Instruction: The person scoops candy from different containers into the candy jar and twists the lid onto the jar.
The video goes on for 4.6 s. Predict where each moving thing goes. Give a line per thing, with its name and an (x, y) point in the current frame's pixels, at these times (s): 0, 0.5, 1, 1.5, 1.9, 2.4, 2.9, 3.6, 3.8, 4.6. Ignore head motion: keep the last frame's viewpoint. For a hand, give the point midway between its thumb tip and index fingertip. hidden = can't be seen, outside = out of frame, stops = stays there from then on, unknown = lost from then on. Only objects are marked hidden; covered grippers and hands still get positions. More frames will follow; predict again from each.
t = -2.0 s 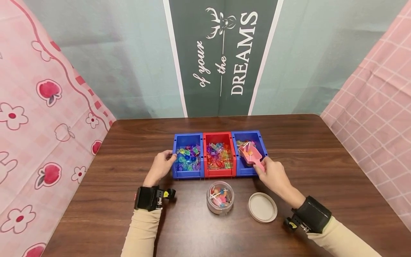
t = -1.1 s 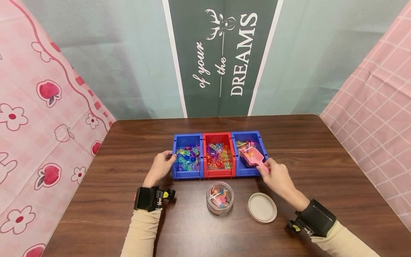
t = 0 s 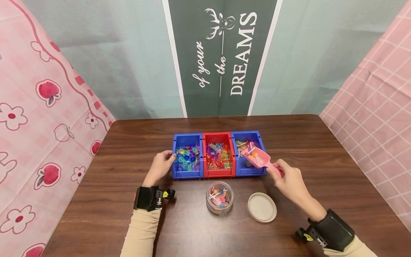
pink plastic scoop: (261, 160) (256, 167) (249, 175) (243, 188) (243, 193) (242, 191) (241, 190) (244, 190) (244, 188) (255, 166)
right hand: (276, 172) (275, 180) (268, 186) (262, 195) (260, 198) (260, 195) (258, 195) (261, 194) (261, 193) (270, 170)

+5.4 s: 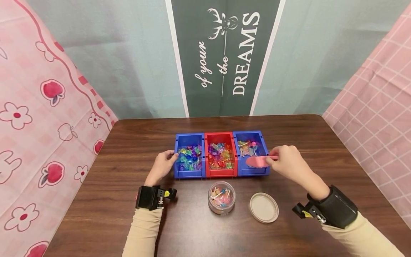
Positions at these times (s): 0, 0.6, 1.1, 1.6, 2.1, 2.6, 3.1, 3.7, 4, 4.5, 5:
pink plastic scoop: (258, 162) (258, 161) (257, 160) (252, 155) (252, 157) (252, 159) (253, 157) stops
right hand: (274, 159) (267, 155) (263, 152) (263, 150) (265, 156) (267, 161) (266, 167) (263, 170) (264, 171) (266, 172) (270, 172)

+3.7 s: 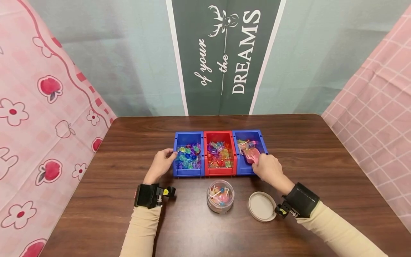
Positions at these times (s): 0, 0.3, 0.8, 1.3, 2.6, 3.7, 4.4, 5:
pink plastic scoop: (253, 156) (254, 156) (254, 157) (255, 158) (257, 158) (248, 175) (242, 191) (242, 190)
right hand: (262, 169) (264, 170) (266, 171) (269, 171) (272, 172) (266, 185) (263, 198) (262, 194)

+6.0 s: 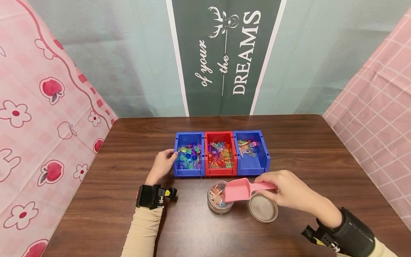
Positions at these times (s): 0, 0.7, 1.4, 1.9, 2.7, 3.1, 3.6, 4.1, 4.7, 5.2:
pink plastic scoop: (243, 189) (252, 175) (259, 165) (255, 163) (251, 160) (250, 159) (249, 154) stops
right hand: (262, 193) (272, 179) (275, 170) (267, 166) (262, 166) (262, 166) (260, 165) (261, 166) (261, 167) (264, 164)

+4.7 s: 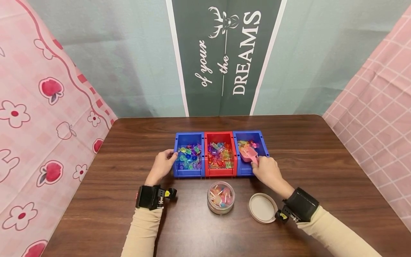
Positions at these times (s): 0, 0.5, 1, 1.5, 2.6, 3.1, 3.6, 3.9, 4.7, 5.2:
pink plastic scoop: (250, 154) (251, 155) (253, 155) (255, 158) (251, 168) (244, 186) stops
right hand: (261, 167) (264, 165) (267, 165) (269, 168) (270, 179) (265, 193) (265, 196) (264, 195) (261, 192) (264, 192)

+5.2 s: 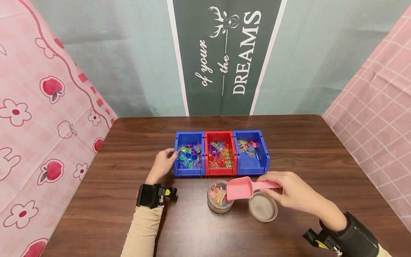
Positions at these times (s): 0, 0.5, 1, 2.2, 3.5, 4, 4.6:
pink plastic scoop: (244, 188) (245, 186) (252, 176) (260, 163) (252, 159) (253, 156) (253, 154)
right hand: (264, 191) (266, 189) (271, 181) (276, 165) (268, 163) (266, 162) (264, 164)

